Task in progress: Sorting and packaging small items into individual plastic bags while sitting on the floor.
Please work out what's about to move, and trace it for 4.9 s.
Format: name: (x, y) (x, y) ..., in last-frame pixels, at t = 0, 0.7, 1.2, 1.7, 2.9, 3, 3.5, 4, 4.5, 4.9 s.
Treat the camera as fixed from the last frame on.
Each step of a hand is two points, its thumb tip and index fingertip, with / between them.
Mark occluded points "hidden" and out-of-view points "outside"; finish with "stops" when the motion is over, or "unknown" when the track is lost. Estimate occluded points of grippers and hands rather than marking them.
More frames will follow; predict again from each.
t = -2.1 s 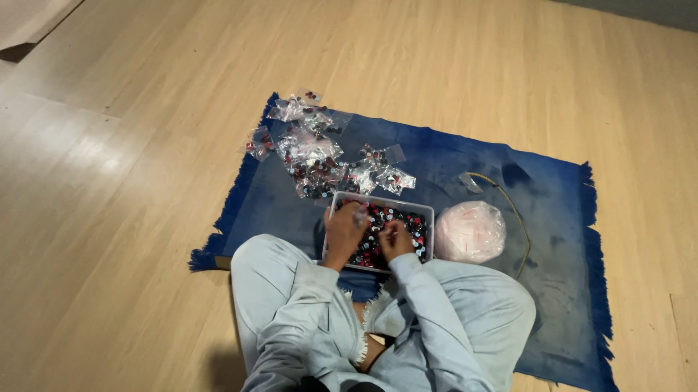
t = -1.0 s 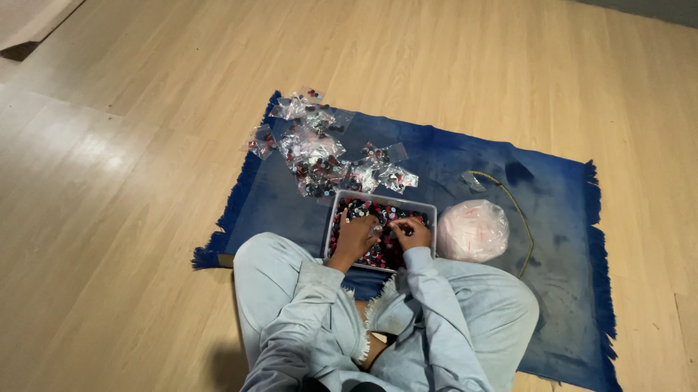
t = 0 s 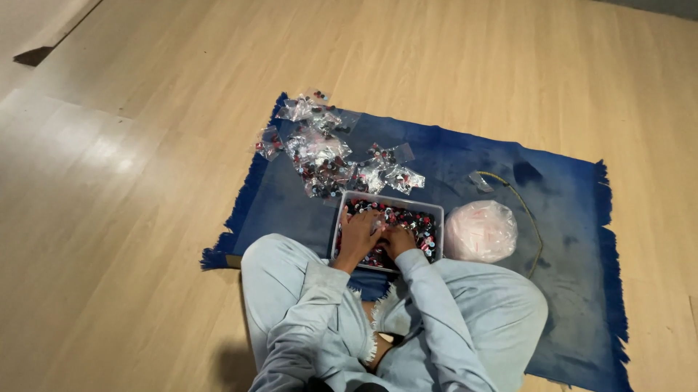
right hand: (381, 246)/(382, 235) (395, 233)/(394, 224) (397, 223)/(397, 214) (411, 229)/(421, 217) (399, 226)/(405, 224) (396, 219)/(397, 217) (386, 222)/(388, 220) (389, 238)/(391, 234) (404, 223)/(403, 219) (386, 227)/(387, 223)

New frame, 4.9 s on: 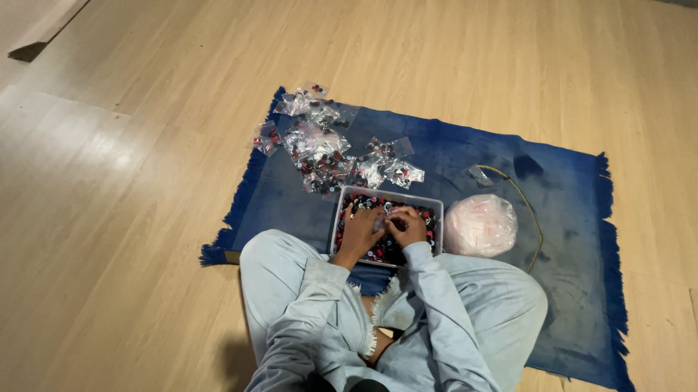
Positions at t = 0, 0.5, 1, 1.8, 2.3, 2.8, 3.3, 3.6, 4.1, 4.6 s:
small clear plastic bag: (380, 222) (367, 211) (370, 213) (380, 223) (380, 228) (381, 224) stops
left hand: (384, 232)/(382, 213) (378, 212)/(367, 198) (380, 217)/(370, 203) (384, 232)/(380, 213) (386, 234)/(386, 218) (388, 231)/(385, 215) stops
right hand: (386, 221)/(387, 217) (365, 237)/(366, 215) (381, 248)/(382, 240) (395, 213)/(396, 210) (384, 220)/(385, 211) (402, 214)/(403, 207) (387, 237)/(391, 234) (395, 225)/(400, 229) (389, 219)/(391, 216) (414, 239)/(425, 239)

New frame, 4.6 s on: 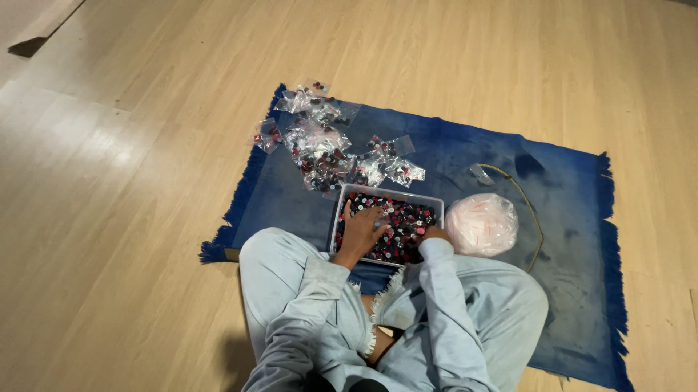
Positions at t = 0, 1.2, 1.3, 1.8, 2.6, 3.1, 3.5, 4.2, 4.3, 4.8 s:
right hand: (415, 238)/(425, 238) (394, 218)/(399, 214) (393, 214)/(395, 211) (392, 212)/(394, 207) (389, 243)/(390, 235) (397, 224)/(399, 222) (391, 218)/(395, 215) (388, 228)/(391, 218) (381, 231)/(385, 222) (393, 232)/(398, 228)

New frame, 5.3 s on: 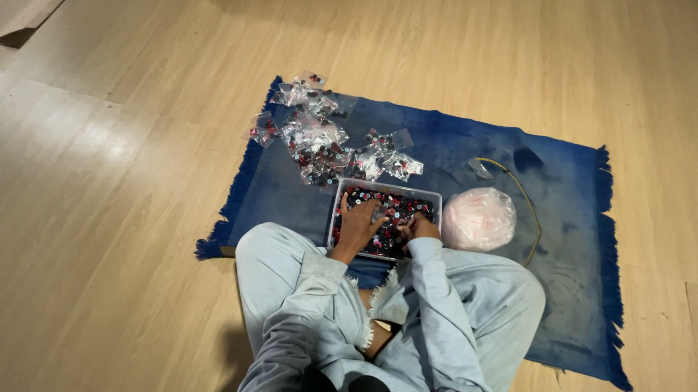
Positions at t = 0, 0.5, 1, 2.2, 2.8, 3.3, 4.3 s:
right hand: (396, 228)/(407, 227) (389, 212)/(393, 208) (371, 232)/(377, 222) (389, 214)/(391, 203) (398, 239)/(411, 234) (391, 227)/(392, 220) (383, 213)/(391, 203)

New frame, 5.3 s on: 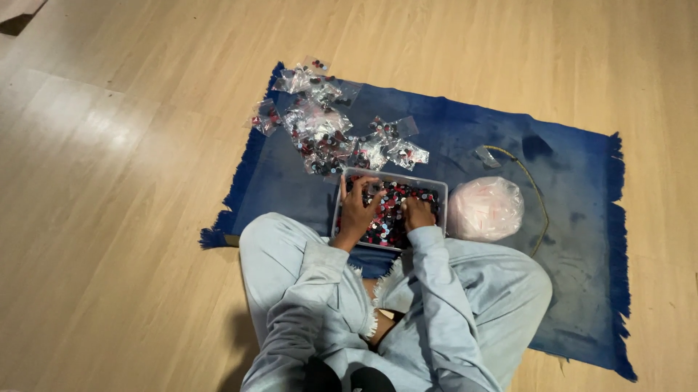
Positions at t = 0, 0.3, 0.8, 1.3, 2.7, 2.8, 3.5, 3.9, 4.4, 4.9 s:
small clear plastic bag: (373, 193) (384, 201) (383, 204) (387, 201) (384, 208) stops
left hand: (387, 192)/(375, 182) (396, 206)/(384, 191) (387, 213)/(389, 194) (393, 212)/(389, 188) (391, 214)/(389, 198) (391, 215)/(390, 200) (389, 203)/(383, 190) (389, 201)/(383, 189) (389, 203)/(384, 191) (389, 210)/(386, 194)
right hand: (402, 206)/(404, 209) (409, 194)/(402, 179) (392, 199)/(396, 191) (395, 198)/(398, 196) (403, 200)/(407, 197) (396, 204)/(399, 201) (400, 230)/(414, 229) (381, 226)/(394, 223) (394, 202)/(396, 201) (405, 195)/(410, 193)

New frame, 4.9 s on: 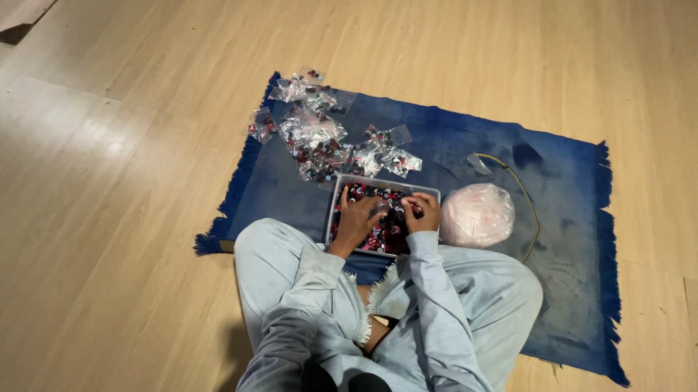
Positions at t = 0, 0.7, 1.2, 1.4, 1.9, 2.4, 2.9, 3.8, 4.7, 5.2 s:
small clear plastic bag: (378, 209) (374, 201) (374, 200) (376, 200) (379, 204) (384, 208) (371, 197) stops
left hand: (385, 215)/(382, 199) (382, 202)/(377, 191) (383, 202)/(378, 190) (384, 204)/(379, 192) (387, 210)/(380, 197) (391, 215)/(387, 202) (377, 197)/(374, 186) (385, 204)/(377, 192) (383, 205)/(382, 191) (379, 200)/(372, 181)
right hand: (401, 200)/(405, 198) (394, 211)/(405, 200) (376, 243)/(374, 236) (389, 236)/(390, 232) (399, 209)/(404, 211) (392, 205)/(394, 199) (357, 239)/(360, 224) (394, 207)/(402, 204) (400, 230)/(416, 218) (382, 218)/(383, 217)

